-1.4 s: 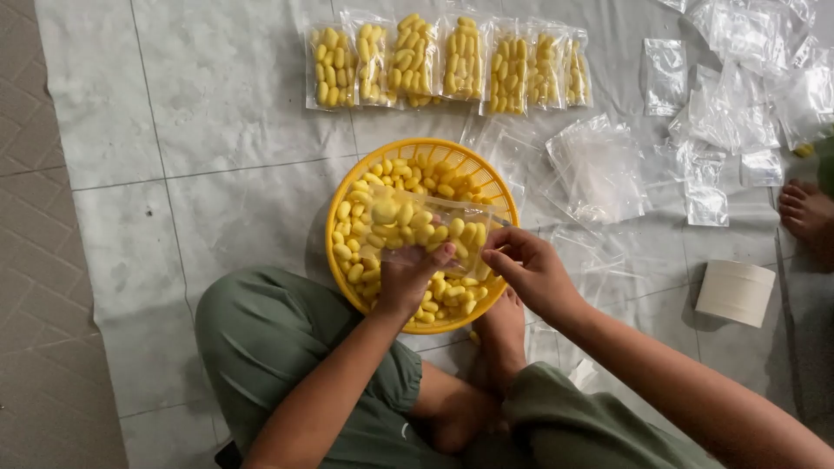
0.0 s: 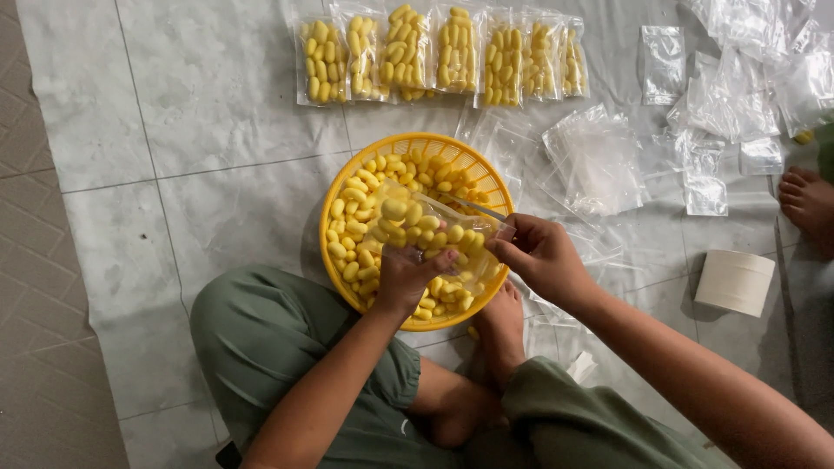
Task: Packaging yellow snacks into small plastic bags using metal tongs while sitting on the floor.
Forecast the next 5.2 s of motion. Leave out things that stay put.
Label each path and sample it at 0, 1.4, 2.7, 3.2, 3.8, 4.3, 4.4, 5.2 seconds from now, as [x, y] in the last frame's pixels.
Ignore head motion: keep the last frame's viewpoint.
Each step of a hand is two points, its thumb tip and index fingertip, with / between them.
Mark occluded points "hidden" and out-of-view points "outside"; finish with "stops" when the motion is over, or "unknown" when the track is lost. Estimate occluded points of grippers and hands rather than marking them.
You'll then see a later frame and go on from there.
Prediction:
clear bag full of yellow snacks: [434, 232] [471, 216] [455, 169] [498, 54] stops
small clear zip bag: hidden hidden hidden hidden hidden [581, 190] [599, 179] [415, 254]
left hand: [458, 258]/[435, 223] [433, 254]/[433, 216] [397, 211]/[444, 199] [384, 211]/[440, 194] [373, 214]/[427, 184] [356, 208]/[401, 174] [356, 206]/[400, 171] [413, 282]/[440, 206]
right hand: [492, 244]/[497, 250] [540, 186]/[540, 188] [495, 212]/[492, 226] [510, 98]/[515, 100] [551, 161]/[567, 149] [593, 225]/[593, 217] [606, 207]/[606, 205] [481, 268]/[482, 227]

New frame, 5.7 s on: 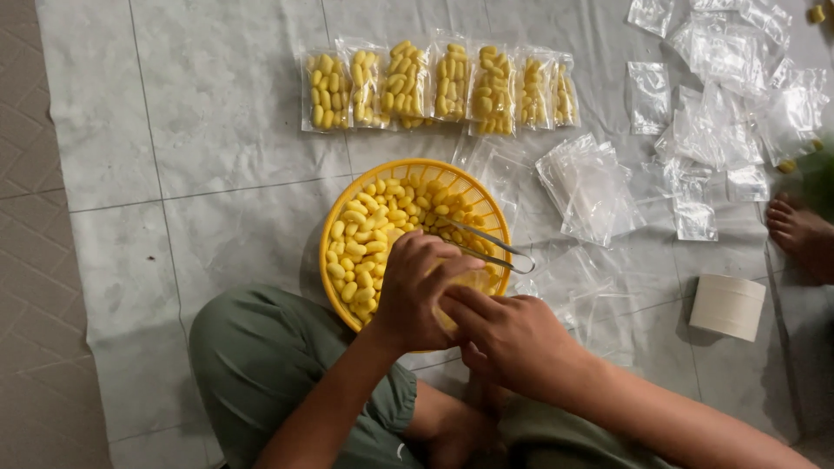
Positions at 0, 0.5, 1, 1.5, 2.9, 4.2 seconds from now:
small clear zip bag: [459, 293] [450, 274] [454, 287] [371, 237] [416, 257] [414, 251]
metal tongs: [485, 245] [485, 245] [485, 245] [480, 245] [556, 270] [517, 274]
left hand: [478, 307]/[479, 261] [458, 289]/[443, 239] [472, 308]/[461, 260] [412, 268]/[349, 202] [452, 286]/[411, 219] [450, 283]/[405, 218]
right hand: [474, 345]/[451, 304] [474, 358]/[448, 279] [466, 335]/[447, 296] [514, 275]/[516, 243] [607, 302]/[627, 249] [564, 314]/[580, 263]

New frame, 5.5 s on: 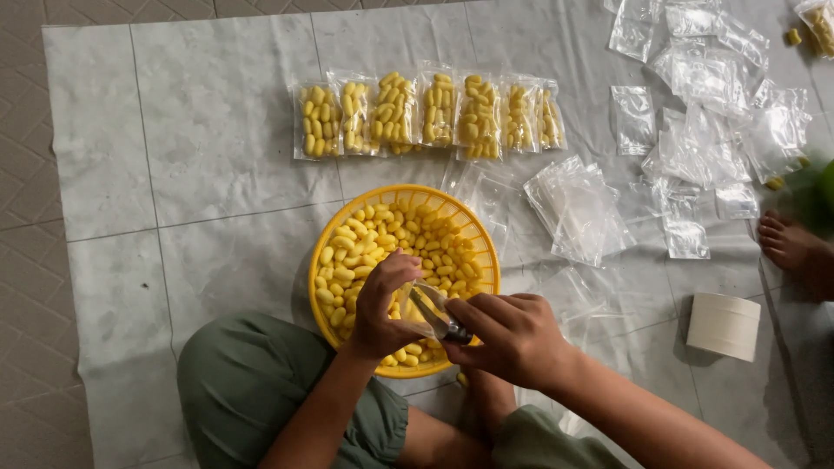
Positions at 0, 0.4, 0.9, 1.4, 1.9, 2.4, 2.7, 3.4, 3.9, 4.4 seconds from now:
small clear zip bag: [420, 306] [414, 285] [418, 279] [428, 284] [424, 278] [426, 283] [432, 294] [417, 279] stops
metal tongs: [438, 317] [524, 298] [528, 239] [487, 260] [550, 274] [525, 244] [497, 234] [539, 265] [519, 246] [509, 251]
left hand: [451, 330]/[418, 274] [447, 310]/[405, 254] [442, 304]/[404, 251] [453, 306]/[419, 257] [447, 299]/[406, 243] [454, 303]/[414, 253] [458, 312]/[421, 261] [447, 302]/[402, 248] [446, 301]/[401, 250] [450, 297]/[404, 252]
right hand: [451, 331]/[450, 304] [558, 327]/[575, 284] [567, 266]/[575, 226] [512, 268]/[506, 257] [608, 303]/[606, 254] [545, 255]/[564, 238] [509, 247]/[530, 233] [605, 286]/[612, 267] [543, 268]/[553, 241] [527, 268]/[536, 245]

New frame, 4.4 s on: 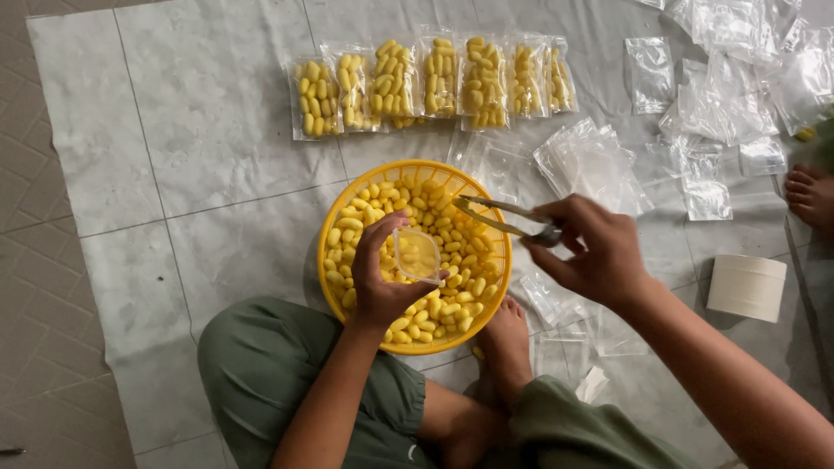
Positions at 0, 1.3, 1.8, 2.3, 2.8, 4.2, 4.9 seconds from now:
metal tongs: [508, 219] [518, 236] [531, 271] [504, 238] [498, 232] [501, 242] [515, 222]
right hand: [527, 236]/[536, 212] [536, 254]/[546, 231] [570, 317]/[592, 271] [516, 257]/[529, 234] [509, 252]/[521, 228] [512, 258]/[523, 234] [566, 246]/[582, 222]

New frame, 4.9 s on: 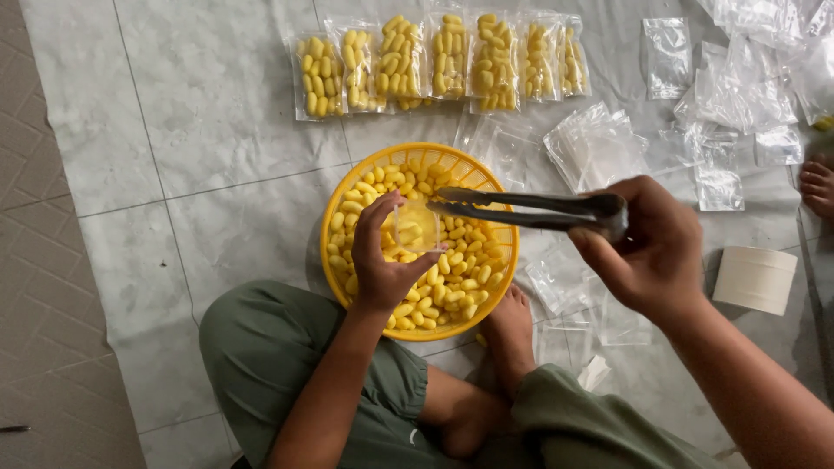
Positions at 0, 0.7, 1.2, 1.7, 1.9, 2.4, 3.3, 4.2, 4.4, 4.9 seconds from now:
metal tongs: [525, 210] [493, 205] [491, 200] [542, 189] [524, 225] [519, 186] [503, 207] [497, 197] [500, 198] [526, 225]
right hand: [578, 236]/[596, 211] [526, 218]/[523, 193] [526, 213]/[524, 188] [612, 214]/[615, 167] [582, 240]/[576, 193] [554, 194]/[559, 164] [531, 219]/[537, 191] [520, 206]/[538, 191] [522, 207]/[537, 191] [594, 236]/[588, 209]

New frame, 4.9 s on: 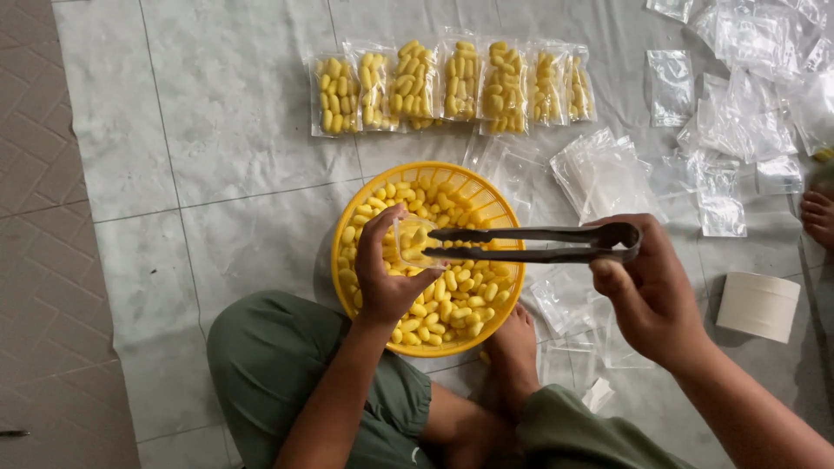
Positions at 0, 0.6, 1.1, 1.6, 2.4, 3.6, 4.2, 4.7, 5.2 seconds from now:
small clear zip bag: [416, 242] [421, 246] [427, 260] [423, 249] [424, 248] [430, 252] [446, 262] [414, 241] [416, 242]
metal tongs: [532, 244] [514, 231] [516, 227] [536, 240] [490, 226] [547, 256] [521, 273] [560, 247] [489, 201]
left hand: [450, 256]/[401, 215] [453, 256]/[403, 218] [460, 266]/[410, 226] [449, 263]/[405, 216] [456, 262]/[408, 220] [455, 270]/[411, 220] [472, 276]/[440, 230] [446, 257]/[400, 212] [451, 256]/[405, 213]
right hand: [598, 256]/[592, 230] [533, 250]/[542, 221] [539, 244]/[543, 217] [602, 267]/[604, 227] [526, 233]/[520, 215] [573, 294]/[593, 236] [534, 285]/[544, 254] [573, 260]/[599, 226] [500, 206]/[515, 188]

